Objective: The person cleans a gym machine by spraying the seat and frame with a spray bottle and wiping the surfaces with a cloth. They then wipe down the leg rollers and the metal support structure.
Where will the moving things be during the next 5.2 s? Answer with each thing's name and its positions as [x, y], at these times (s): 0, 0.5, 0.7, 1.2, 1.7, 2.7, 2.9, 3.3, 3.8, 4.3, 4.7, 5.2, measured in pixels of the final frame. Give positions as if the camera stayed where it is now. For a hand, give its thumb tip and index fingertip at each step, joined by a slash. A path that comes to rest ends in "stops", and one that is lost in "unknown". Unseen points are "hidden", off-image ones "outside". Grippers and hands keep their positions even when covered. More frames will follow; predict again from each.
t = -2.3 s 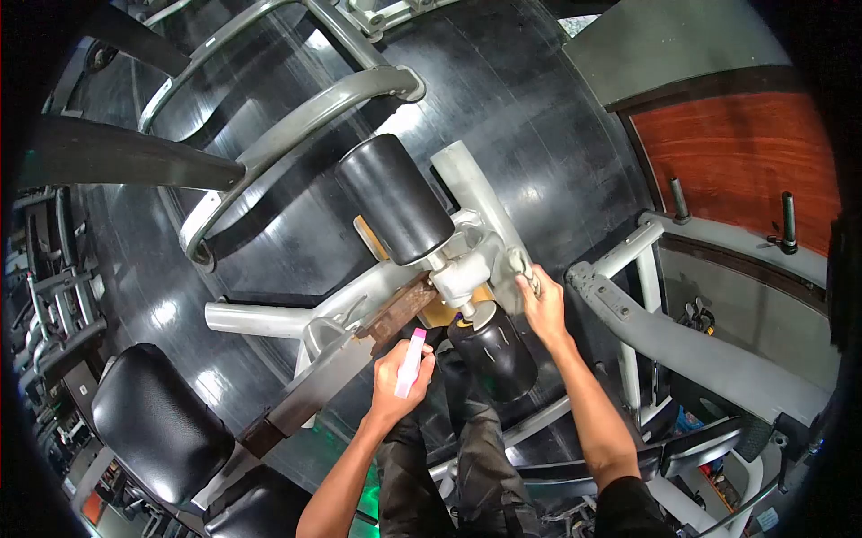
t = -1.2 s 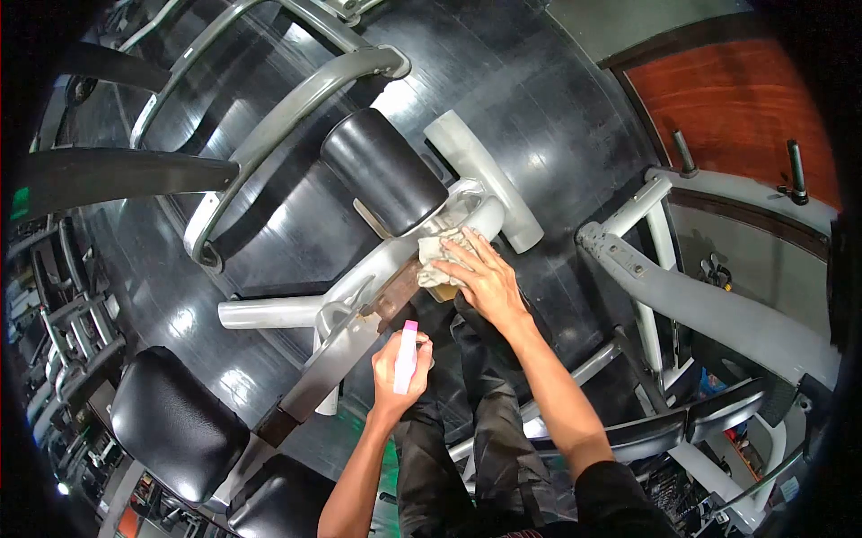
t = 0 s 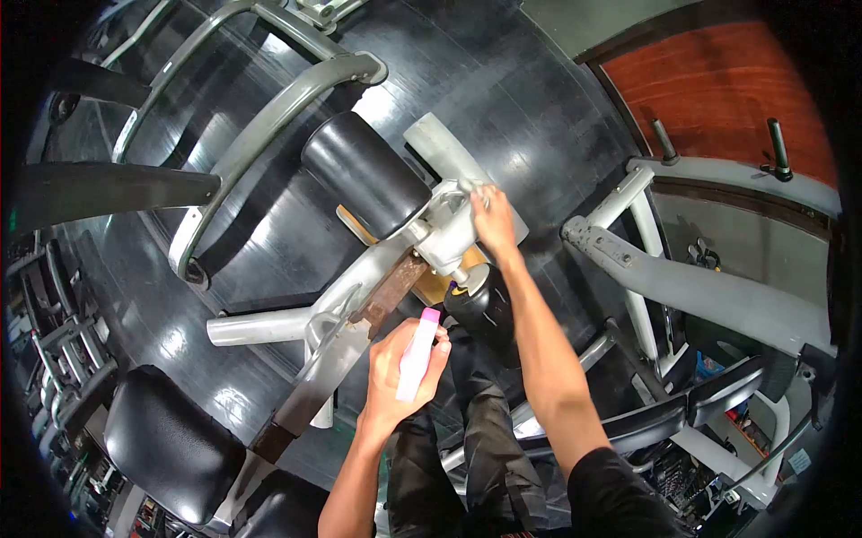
spray bottle with pink nozzle: [418, 355] [434, 325] [431, 313] [435, 323] [432, 334] [427, 367] [410, 377] [328, 368] [282, 293] [271, 273] stops
off-white cleaning cloth: [473, 196] [464, 186] [458, 186] [470, 204] [447, 190] [482, 190] [490, 212] [474, 235] [434, 229] [313, 135] [387, 199] [368, 196]
left hand: [442, 339]/[439, 332] [458, 313]/[454, 305] [452, 300]/[449, 292] [459, 312]/[455, 304] [453, 321]/[447, 309] [452, 351]/[447, 344] [436, 363]/[432, 356] [356, 356]/[354, 348] [303, 287]/[301, 279] [287, 260]/[284, 251] [287, 256]/[284, 252] [294, 260]/[291, 256]
right hand: [469, 197]/[472, 187] [466, 180]/[467, 181] [461, 179]/[461, 188] [479, 216]/[470, 201] [445, 188]/[450, 187] [484, 189]/[473, 193] [487, 198]/[472, 201] [476, 242]/[483, 229] [429, 245]/[436, 217] [329, 156]/[299, 127] [402, 223]/[364, 189] [389, 220]/[355, 193]

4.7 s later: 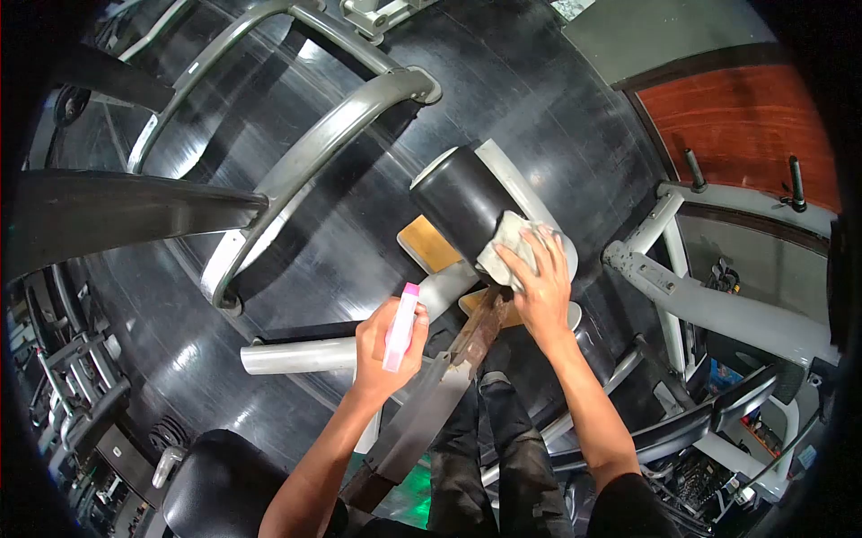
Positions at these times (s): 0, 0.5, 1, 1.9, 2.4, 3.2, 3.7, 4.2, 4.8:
off-white cleaning cloth: [513, 249] [496, 245] [446, 178] [445, 176] [575, 245] [530, 267] [465, 189] [512, 187] [564, 257]
right hand: [521, 271]/[495, 238] [512, 269]/[489, 243] [439, 206]/[438, 163] [466, 202]/[445, 166] [572, 255]/[578, 236] [539, 284]/[515, 264] [482, 231]/[454, 201] [518, 231]/[499, 184] [571, 265]/[576, 236]

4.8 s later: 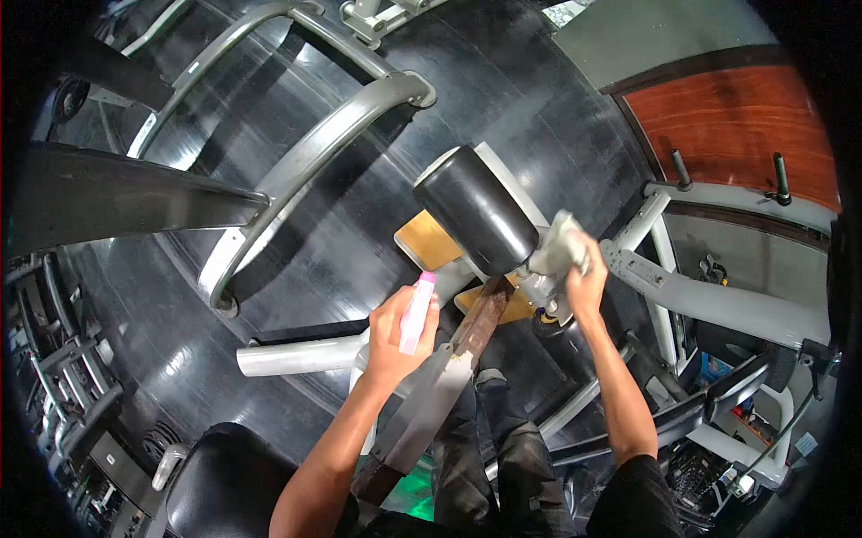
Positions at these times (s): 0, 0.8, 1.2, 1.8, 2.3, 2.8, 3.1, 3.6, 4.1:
spray bottle with pink nozzle: [418, 313] [417, 314] [413, 311] [418, 314] [432, 325] [429, 323] [429, 322] [422, 316] [421, 316]
off-white cleaning cloth: [559, 249] [489, 244] [445, 186] [433, 184] [486, 238] [505, 253] [466, 199] [526, 267] [476, 204]
right hand: [566, 257]/[570, 229] [489, 267]/[470, 238] [450, 207]/[431, 187] [436, 200]/[418, 185] [498, 248]/[477, 225] [510, 270]/[488, 249] [479, 218]/[462, 182] [535, 290]/[522, 258] [483, 193]/[500, 173]

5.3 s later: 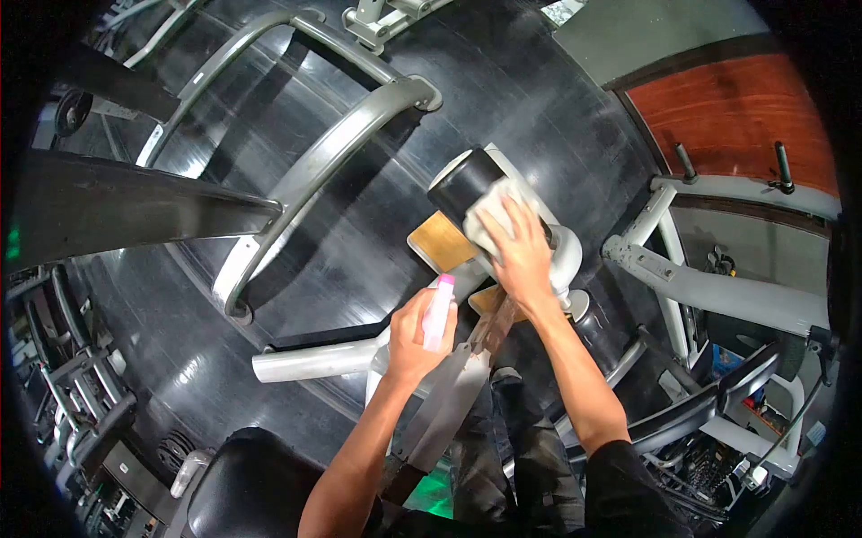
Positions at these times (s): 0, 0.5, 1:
off-white cleaning cloth: [493, 217] [518, 247] [484, 192]
right hand: [495, 249]/[479, 205] [521, 270]/[498, 241] [484, 230]/[478, 193]

